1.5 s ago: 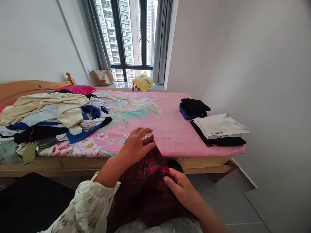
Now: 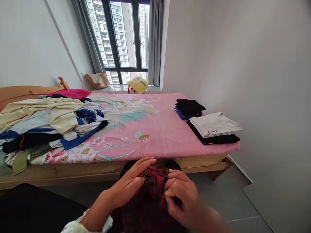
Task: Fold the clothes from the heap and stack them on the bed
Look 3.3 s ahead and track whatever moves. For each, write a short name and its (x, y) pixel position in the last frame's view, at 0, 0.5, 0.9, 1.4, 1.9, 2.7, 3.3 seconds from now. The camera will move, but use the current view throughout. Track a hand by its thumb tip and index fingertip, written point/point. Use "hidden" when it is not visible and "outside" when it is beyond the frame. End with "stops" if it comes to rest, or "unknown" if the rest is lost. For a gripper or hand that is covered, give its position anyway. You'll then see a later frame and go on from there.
red plaid garment: (148, 197) (152, 204) (152, 202) (157, 200) (160, 203) (160, 204) (164, 201)
left hand: (144, 180)/(155, 162) (154, 193)/(172, 181) (160, 186)/(167, 187) (159, 181)/(156, 184) (155, 178)/(160, 180) (151, 188)/(157, 190) (158, 194)/(162, 196)
right hand: (171, 194)/(170, 200) (173, 198)/(171, 203) (175, 199)/(171, 203) (181, 195)/(178, 195) (175, 186)/(174, 188) (170, 181)/(168, 184) (169, 191)/(167, 198)

